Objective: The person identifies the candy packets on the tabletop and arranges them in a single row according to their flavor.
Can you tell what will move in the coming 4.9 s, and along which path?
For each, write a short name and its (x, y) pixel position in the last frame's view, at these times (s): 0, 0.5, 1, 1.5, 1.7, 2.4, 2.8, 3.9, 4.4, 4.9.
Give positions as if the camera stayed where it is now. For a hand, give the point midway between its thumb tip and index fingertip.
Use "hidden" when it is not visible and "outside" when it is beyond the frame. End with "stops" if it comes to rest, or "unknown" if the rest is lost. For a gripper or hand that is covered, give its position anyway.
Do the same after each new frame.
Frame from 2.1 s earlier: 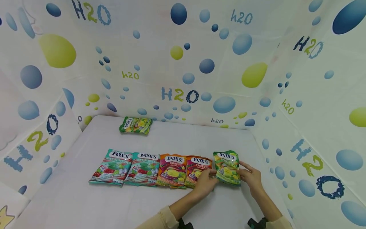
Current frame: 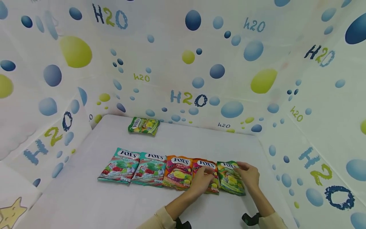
left hand: (210, 173) (190, 156) (168, 145) (156, 142) (152, 141) (141, 139) (137, 139) (127, 132) stops
right hand: (231, 166) (213, 151) (193, 141) (185, 138) (182, 138) (164, 135) (161, 133) (154, 123) stops

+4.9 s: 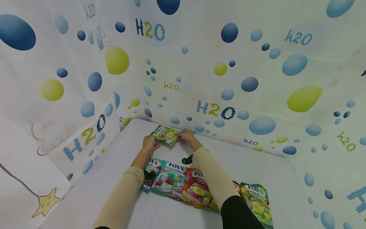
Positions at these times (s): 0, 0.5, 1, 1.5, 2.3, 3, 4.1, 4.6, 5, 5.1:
green Fox's candy packet: (166, 135) (167, 136) (171, 135) (176, 135) (188, 137) (195, 139) (206, 143) (213, 146) (218, 148) (220, 149)
left hand: (150, 137) (150, 135) (154, 131) (158, 130) (170, 129) (177, 128) (188, 131) (194, 134) (199, 136) (200, 137)
right hand: (175, 133) (175, 134) (179, 135) (183, 138) (195, 142) (202, 144) (214, 150) (220, 153) (226, 156) (228, 157)

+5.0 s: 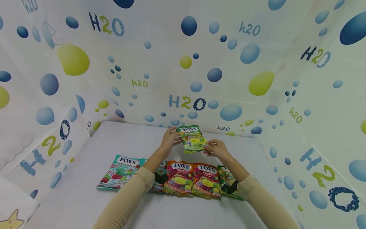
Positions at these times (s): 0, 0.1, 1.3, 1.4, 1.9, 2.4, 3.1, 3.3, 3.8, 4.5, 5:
green Fox's candy packet: (192, 139) (194, 139) (210, 146) (211, 146) (217, 150) (225, 155) (239, 161) (242, 163) (250, 168) (254, 174) (259, 176)
left hand: (173, 130) (175, 130) (191, 136) (192, 136) (197, 139) (205, 142) (218, 147) (221, 148) (228, 151) (232, 156) (238, 160)
right hand: (201, 145) (202, 146) (219, 153) (220, 154) (225, 158) (233, 163) (247, 170) (251, 172) (259, 178) (263, 184) (267, 186)

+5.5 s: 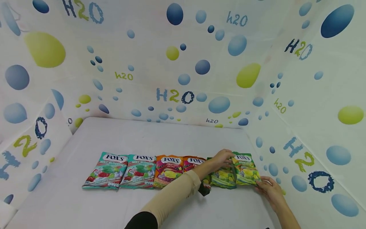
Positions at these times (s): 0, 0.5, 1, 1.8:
left hand: (230, 154) (230, 156) (228, 156) (215, 151)
right hand: (253, 180) (254, 180) (254, 180) (238, 163)

